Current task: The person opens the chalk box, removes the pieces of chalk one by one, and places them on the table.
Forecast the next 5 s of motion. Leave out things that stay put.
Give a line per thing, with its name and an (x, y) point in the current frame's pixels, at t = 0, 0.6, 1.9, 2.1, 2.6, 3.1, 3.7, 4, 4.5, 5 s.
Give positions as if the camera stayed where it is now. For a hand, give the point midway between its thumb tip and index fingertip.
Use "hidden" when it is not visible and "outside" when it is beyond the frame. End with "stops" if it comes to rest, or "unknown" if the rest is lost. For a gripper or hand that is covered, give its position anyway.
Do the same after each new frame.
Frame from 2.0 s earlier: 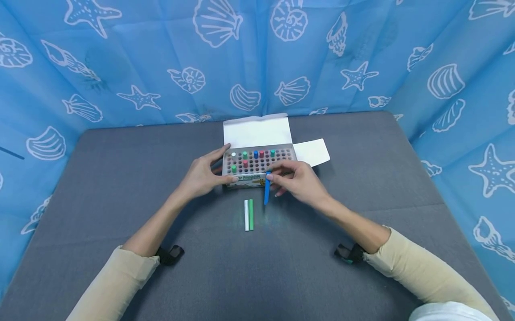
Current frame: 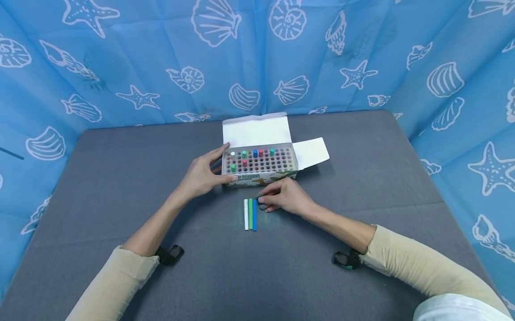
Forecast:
right hand: (264, 198) (266, 194) (281, 168) (284, 162) (286, 153) (283, 149) (279, 152) (277, 155) (276, 155) (275, 149)

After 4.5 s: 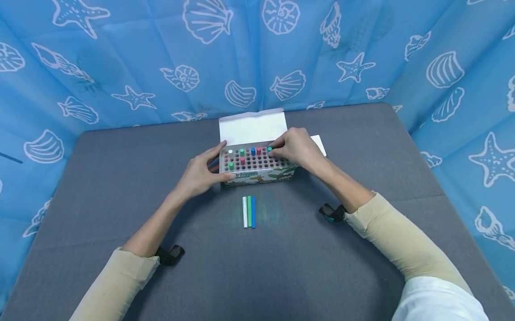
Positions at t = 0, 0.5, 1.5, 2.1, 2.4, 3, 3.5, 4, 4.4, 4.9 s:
teal chalk stick: (270, 150) (270, 147) (271, 141) (276, 146) (275, 155) (269, 182) (264, 196) (261, 205) (260, 208) (260, 211)
right hand: (273, 152) (272, 146) (275, 134) (283, 135) (281, 144) (274, 169) (268, 183) (264, 192) stops

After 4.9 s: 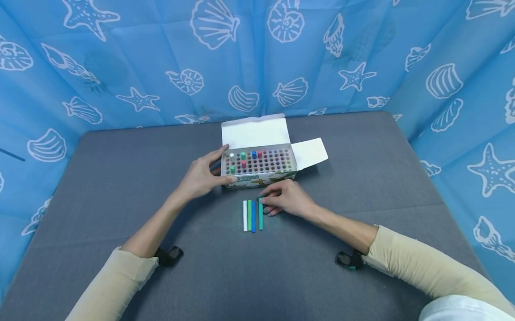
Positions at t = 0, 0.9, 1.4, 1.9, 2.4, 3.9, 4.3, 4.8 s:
right hand: (265, 200) (262, 200) (265, 184) (269, 167) (269, 154) (263, 155) (266, 151) (268, 145)

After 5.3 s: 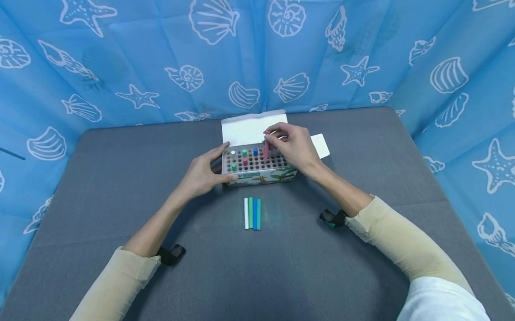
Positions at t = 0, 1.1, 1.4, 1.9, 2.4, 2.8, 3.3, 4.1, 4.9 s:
red chalk stick: (266, 149) (275, 180) (277, 188) (274, 203) (268, 213) (263, 214) stops
right hand: (271, 136) (277, 165) (278, 173) (275, 188) (270, 198) (271, 199) (272, 197) (272, 181) (266, 154)

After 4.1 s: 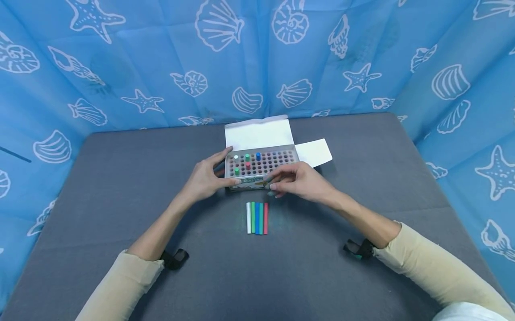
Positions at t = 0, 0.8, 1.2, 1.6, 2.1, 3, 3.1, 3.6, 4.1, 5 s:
blue chalk stick: (258, 156) (258, 156) (258, 156) (258, 156) (258, 156) (259, 153) (259, 152) (263, 150) (266, 150) (274, 176)
right hand: (275, 185) (269, 158) (268, 150) (265, 149) (264, 156) (262, 153) (263, 152) (266, 142) (272, 140) (279, 163)

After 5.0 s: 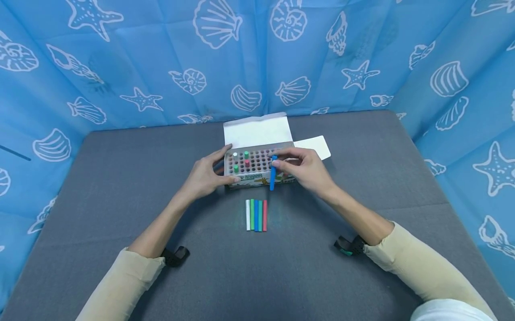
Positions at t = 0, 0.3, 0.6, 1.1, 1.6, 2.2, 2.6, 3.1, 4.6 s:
blue chalk stick: (273, 173) (274, 184) (275, 194) (273, 208) (272, 213) stops
right hand: (278, 161) (279, 172) (278, 182) (276, 194) (277, 201) (277, 201) (276, 200) (274, 192) (257, 153)

